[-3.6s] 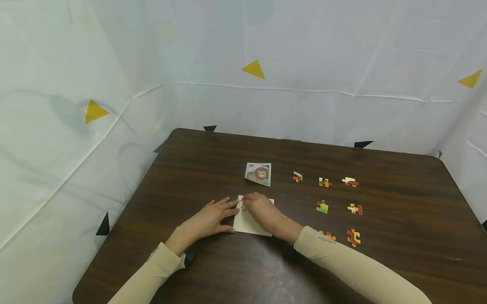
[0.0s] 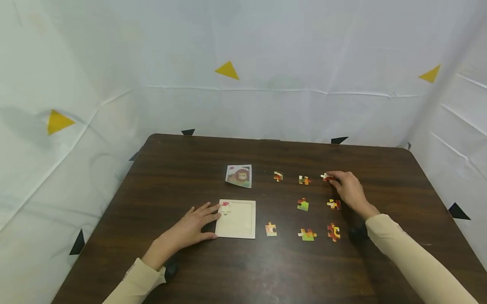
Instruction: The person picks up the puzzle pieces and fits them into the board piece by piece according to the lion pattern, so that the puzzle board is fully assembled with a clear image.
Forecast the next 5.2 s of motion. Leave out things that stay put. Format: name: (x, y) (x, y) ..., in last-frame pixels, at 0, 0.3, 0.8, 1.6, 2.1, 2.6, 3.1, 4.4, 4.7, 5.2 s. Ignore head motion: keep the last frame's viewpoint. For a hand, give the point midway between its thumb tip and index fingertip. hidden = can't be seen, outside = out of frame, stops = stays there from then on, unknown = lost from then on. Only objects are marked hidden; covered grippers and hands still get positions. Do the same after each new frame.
white and red-brown puzzle piece: (326, 177) (326, 181) (327, 181) (311, 172) (274, 181) (247, 196) (239, 207) stops
right hand: (325, 176) (325, 176) (324, 179) (310, 174) (275, 184) (250, 196) (241, 206) stops

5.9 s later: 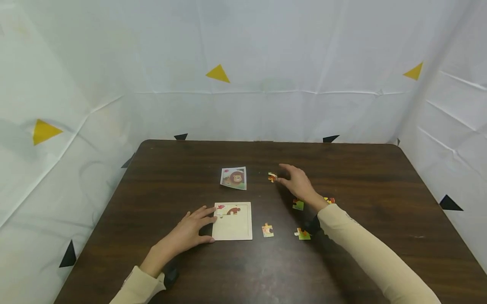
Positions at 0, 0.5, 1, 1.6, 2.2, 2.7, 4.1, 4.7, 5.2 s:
green, white and brown corner puzzle piece: (272, 177) (272, 177) (271, 177) (271, 177) (254, 197) (241, 207) stops
right hand: (278, 171) (272, 174) (270, 175) (270, 177) (254, 197) (242, 210) (245, 213) (241, 212) (244, 208)

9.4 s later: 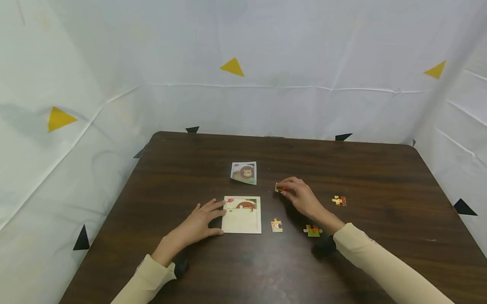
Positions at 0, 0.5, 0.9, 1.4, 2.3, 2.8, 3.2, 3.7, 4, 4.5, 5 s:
orange, green and white puzzle piece: (279, 188) (254, 199) (234, 210) (231, 214) stops
right hand: (280, 188) (256, 198) (236, 207) (233, 211) (232, 212) (233, 214) (233, 215) stops

